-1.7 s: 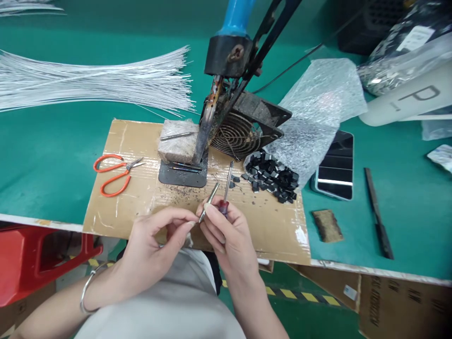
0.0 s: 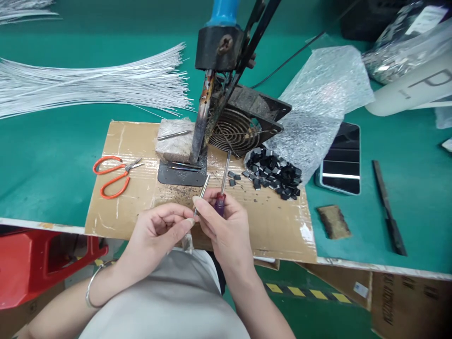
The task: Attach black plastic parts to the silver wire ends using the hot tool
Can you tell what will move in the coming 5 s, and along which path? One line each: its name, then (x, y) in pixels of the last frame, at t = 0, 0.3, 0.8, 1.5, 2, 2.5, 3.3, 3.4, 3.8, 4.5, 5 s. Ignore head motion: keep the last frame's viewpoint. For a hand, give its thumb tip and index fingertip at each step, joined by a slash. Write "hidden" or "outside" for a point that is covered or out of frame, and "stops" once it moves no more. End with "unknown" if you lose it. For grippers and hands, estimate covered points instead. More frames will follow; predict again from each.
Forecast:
screwdriver with blue and red handle: (222, 188) (223, 189) (225, 189) (227, 189) (225, 190) (225, 190) (220, 186) (216, 185) (210, 181) (229, 173) (244, 179)
metal soldering tip rod: (202, 194) (203, 195) (204, 196) (205, 195) (204, 194) (204, 193) (197, 185) (194, 184) (189, 177) (190, 175) (192, 169)
left hand: (196, 221)/(195, 221) (198, 220)/(197, 221) (200, 220)/(199, 221) (199, 220)/(201, 221) (197, 224)/(199, 221) (201, 223)/(198, 221) (193, 209)/(190, 215) (190, 206)/(187, 211) (186, 198)/(184, 202) (192, 185)/(188, 189) (193, 173)/(191, 176)
right hand: (193, 194)/(200, 201) (193, 194)/(201, 202) (194, 195)/(203, 202) (199, 194)/(202, 200) (200, 195)/(198, 198) (201, 195)/(197, 197) (189, 191)/(193, 194) (186, 189)/(190, 192) (183, 185)/(184, 187) (225, 180)/(218, 179) (235, 175)/(237, 176)

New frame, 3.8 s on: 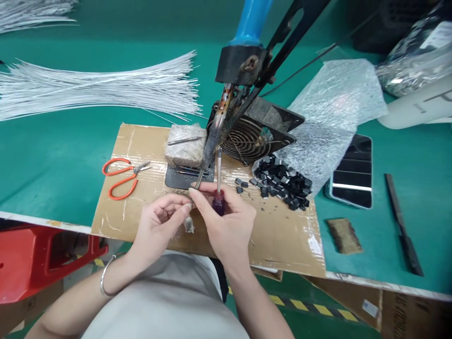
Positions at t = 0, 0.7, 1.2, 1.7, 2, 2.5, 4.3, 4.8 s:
screwdriver with blue and red handle: (219, 187) (239, 181) (254, 187) (255, 186) (262, 182) (265, 180) hidden hidden
left hand: (195, 204)/(191, 207) (202, 191)/(196, 194) (203, 179)/(201, 182) (203, 177)/(202, 179) (203, 177)/(202, 180) (204, 179)/(203, 181) (123, 186)/(118, 174) unknown
right hand: (192, 190)/(193, 192) (236, 188)/(228, 186) (245, 183)/(248, 185) (245, 181)/(251, 182) (247, 176)/(253, 181) (254, 176)/(258, 180) unknown

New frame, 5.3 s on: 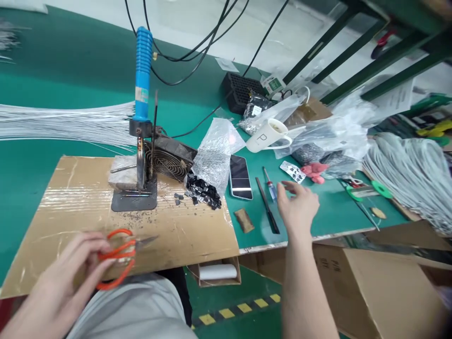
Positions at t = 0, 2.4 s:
right hand: (275, 179)/(274, 185) (186, 249)/(184, 247)

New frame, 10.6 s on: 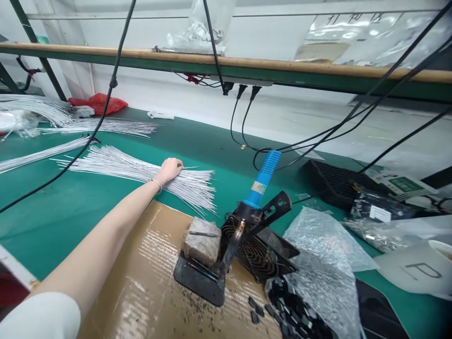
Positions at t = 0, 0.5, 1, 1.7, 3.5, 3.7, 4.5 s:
few thin silver-white wires: (169, 173) (172, 163) (105, 242) (131, 299) (130, 287) (147, 303) (154, 294)
left hand: (185, 167)/(184, 162) (182, 162)/(180, 158) (141, 268)/(141, 278) (149, 324)/outside outside outside outside

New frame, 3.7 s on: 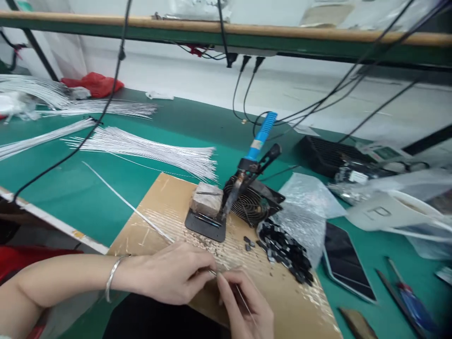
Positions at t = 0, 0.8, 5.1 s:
few thin silver-white wires: (169, 240) (172, 235) (145, 216)
left hand: (210, 277)/(211, 284) (221, 271)/(215, 274) (214, 316)/outside

